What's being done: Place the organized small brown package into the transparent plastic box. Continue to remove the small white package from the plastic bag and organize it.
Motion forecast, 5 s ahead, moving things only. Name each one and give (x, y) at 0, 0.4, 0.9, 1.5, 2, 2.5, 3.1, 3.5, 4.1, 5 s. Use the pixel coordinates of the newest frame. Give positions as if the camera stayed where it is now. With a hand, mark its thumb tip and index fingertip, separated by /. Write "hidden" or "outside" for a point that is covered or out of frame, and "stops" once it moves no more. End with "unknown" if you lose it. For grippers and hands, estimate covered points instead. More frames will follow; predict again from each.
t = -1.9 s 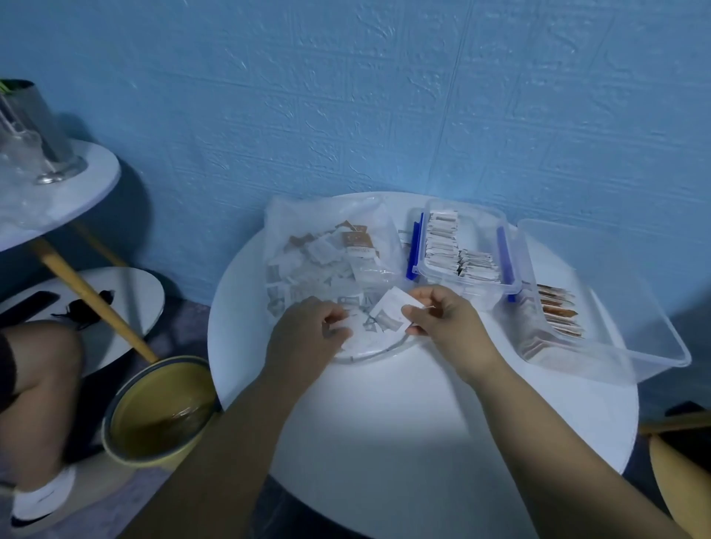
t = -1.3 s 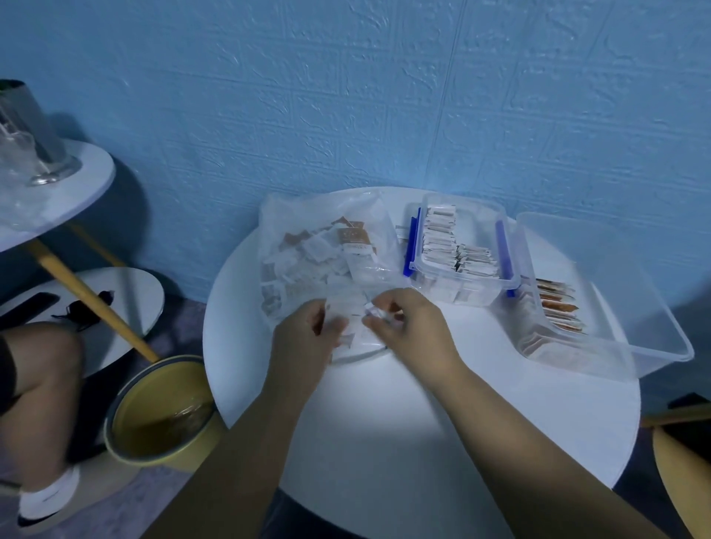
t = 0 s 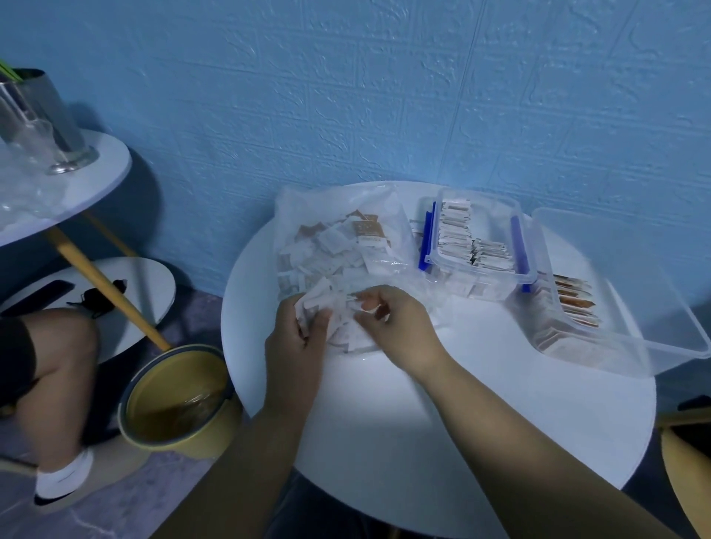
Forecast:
stack of small white packets: (319, 306) (307, 300) (443, 338) (452, 362) (456, 358) (457, 359) (511, 235) (486, 222) (485, 235) hidden
left hand: (325, 306)/(313, 293) (307, 301)/(292, 288) (438, 334)/(441, 327) (455, 373)/(449, 336) (454, 370)/(437, 350) (447, 361)/(440, 343) (491, 243)/(478, 215) (490, 266)/(450, 240) (487, 271)/(443, 232) (384, 286)/(384, 288)
right hand: (352, 313)/(354, 303) (355, 315)/(377, 316) (456, 343)/(466, 342) (475, 338)/(454, 340) (456, 364)/(447, 343) (455, 364)/(447, 346) (508, 246)/(506, 227) (496, 225)/(480, 208) (482, 234)/(477, 230) (429, 248)/(417, 246)

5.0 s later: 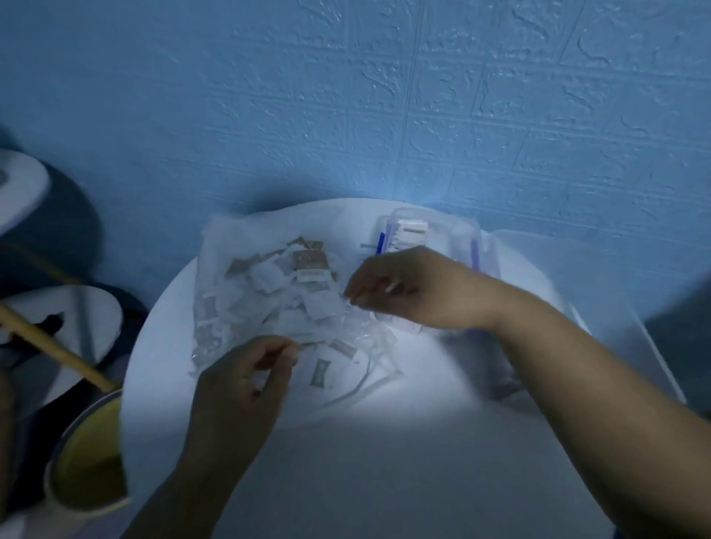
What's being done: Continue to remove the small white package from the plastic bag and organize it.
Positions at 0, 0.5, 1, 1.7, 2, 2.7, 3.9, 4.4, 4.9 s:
stack of small brown and white packets: hidden hidden hidden (290, 365) (210, 312) (254, 330) (272, 347) (407, 405) (412, 434)
left hand: (305, 349)/(304, 352) (278, 406)/(277, 394) (256, 379)/(252, 367) (287, 374)/(284, 338) (207, 324)/(200, 315) (243, 331)/(253, 323) (257, 348)/(269, 337) (400, 408)/(404, 377) (420, 451)/(414, 409)
right hand: (359, 298)/(345, 295) (316, 365)/(312, 322) (277, 395)/(263, 346) (319, 377)/(308, 359) (282, 362)/(272, 334) (305, 328)/(301, 323) (358, 356)/(366, 349) (434, 389)/(438, 370) (422, 420)/(408, 404)

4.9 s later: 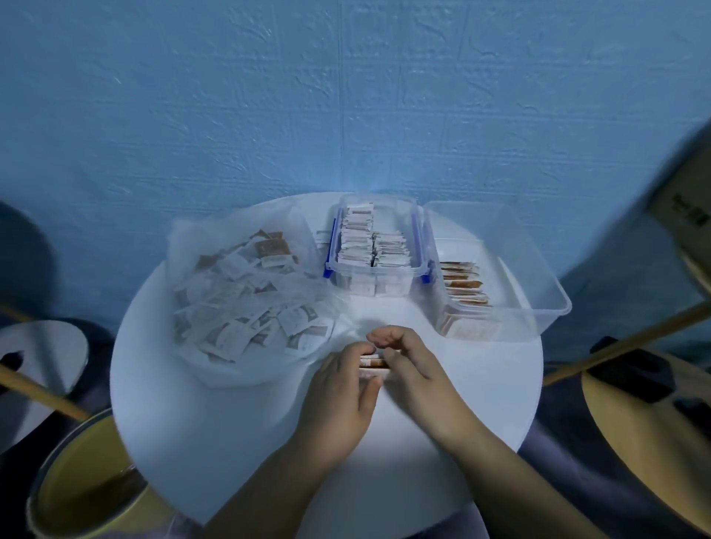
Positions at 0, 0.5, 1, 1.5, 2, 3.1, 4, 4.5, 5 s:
stack of small brown and white packets: (373, 365) (392, 362) (463, 237) (453, 252) (455, 256) hidden hidden hidden hidden
left hand: (380, 374)/(375, 350) (381, 364)/(380, 347) (479, 302)/(445, 265) (477, 304)/(447, 266) (475, 304)/(445, 266) (271, 357)/(279, 348) (239, 324)/(241, 322) (234, 325)/(229, 318) (246, 336)/(243, 326)
right hand: (379, 350)/(367, 340) (392, 370)/(385, 359) (473, 241)/(467, 230) (451, 252)/(445, 252) (450, 256)/(443, 257) (288, 362)/(285, 320) (295, 342)/(283, 342) (296, 362)/(292, 315) (293, 342)/(288, 313)

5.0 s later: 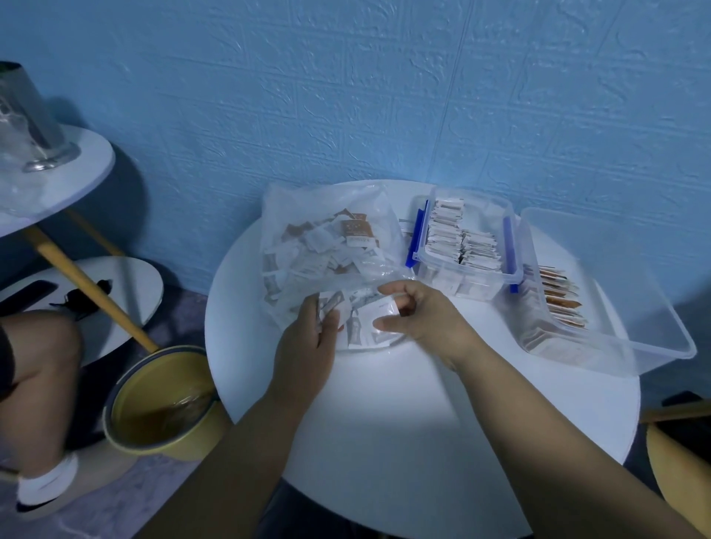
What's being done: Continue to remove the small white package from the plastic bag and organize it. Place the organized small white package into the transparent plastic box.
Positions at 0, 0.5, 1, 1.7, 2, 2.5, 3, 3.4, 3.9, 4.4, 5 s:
stack of small white packets: (331, 307) (388, 317) (451, 359) (439, 373) (435, 372) (488, 279) (482, 212) (473, 225) (478, 231) hidden hidden
left hand: (336, 310)/(328, 299) (388, 322)/(387, 307) (459, 371)/(447, 342) (439, 385)/(422, 363) (433, 381)/(417, 354) (470, 292)/(456, 280) (468, 265)/(436, 240) (464, 269)/(433, 240) (464, 269)/(433, 237) (429, 262)/(425, 250) (346, 325)/(337, 307)
right hand: (374, 325)/(374, 295) (394, 325)/(399, 293) (471, 346)/(463, 341) (454, 377)/(440, 354) (444, 375)/(422, 354) (487, 285)/(487, 275) (492, 212)/(482, 197) (478, 224)/(473, 215) (470, 227)/(467, 226) (459, 201)/(451, 198) (377, 286)/(360, 261)

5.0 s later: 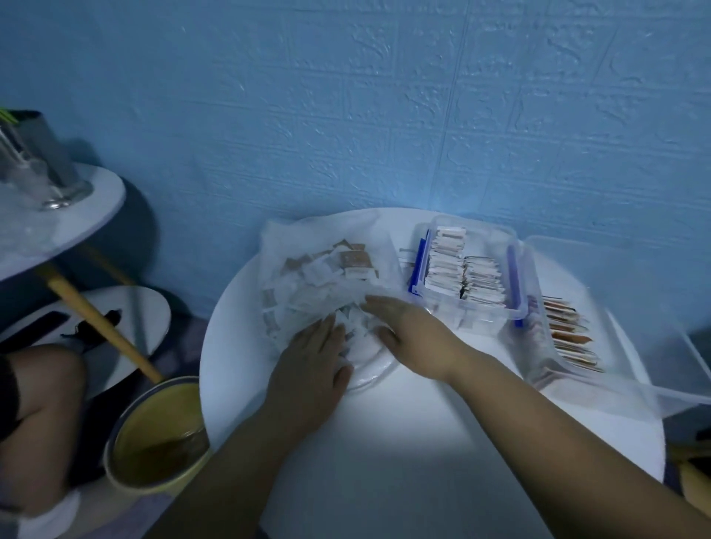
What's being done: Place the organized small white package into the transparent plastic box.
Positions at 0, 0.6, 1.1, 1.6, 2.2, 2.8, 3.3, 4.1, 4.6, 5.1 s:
stack of small white packets: hidden hidden (316, 320) (320, 324) (329, 332) (354, 347) (320, 346) (475, 392) (456, 403) (458, 408)
left hand: (344, 365)/(336, 344) (321, 337)/(324, 334) (310, 323)/(310, 316) (314, 327)/(314, 318) (324, 334)/(326, 324) (357, 345)/(351, 331) (323, 338)/(313, 324) (485, 404)/(489, 379) (453, 422)/(455, 377) (453, 414)/(446, 380)
right hand: (375, 323)/(357, 296) (365, 346)/(353, 320) (346, 372)/(337, 343) (345, 366)/(347, 324) (351, 380)/(354, 324) (355, 355)/(363, 330) (379, 346)/(376, 332) (493, 397)/(511, 361) (457, 398)/(448, 370) (466, 416)/(453, 390)

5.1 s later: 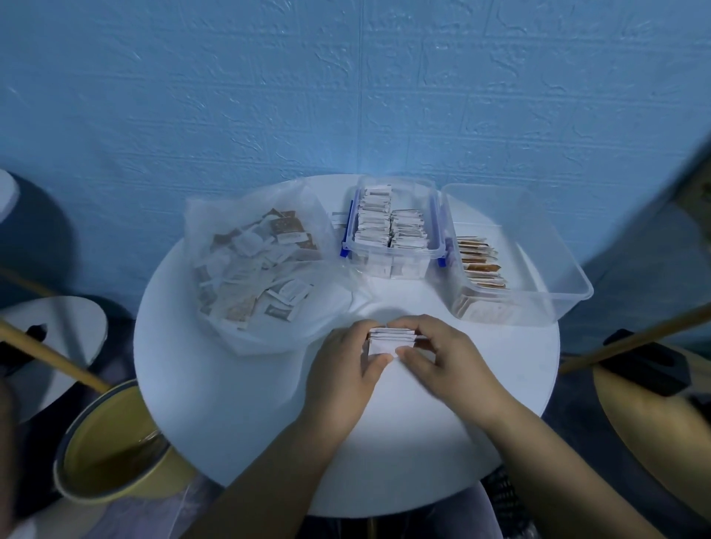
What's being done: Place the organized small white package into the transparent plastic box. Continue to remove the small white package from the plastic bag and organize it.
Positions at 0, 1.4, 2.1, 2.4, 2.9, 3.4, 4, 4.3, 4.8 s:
stack of small white packets: (390, 341) (405, 187) (404, 205) (405, 204) hidden hidden hidden hidden hidden
small white packet: hidden hidden hidden hidden hidden hidden (293, 307) (301, 311) (315, 280)
left hand: (387, 348)/(379, 320) (398, 233)/(366, 217) (396, 238)/(356, 212) (394, 237)/(354, 209) (308, 237)/(309, 238) (262, 313)/(244, 285) (259, 323)/(267, 322) (258, 330)/(270, 326) (293, 329)/(298, 311)
right hand: (397, 346)/(381, 325) (413, 188)/(407, 178) (400, 204)/(399, 201) (395, 201)/(397, 199) (344, 212)/(335, 212) (283, 300)/(272, 270) (283, 326)/(276, 291) (302, 323)/(294, 307) (320, 280)/(309, 268)

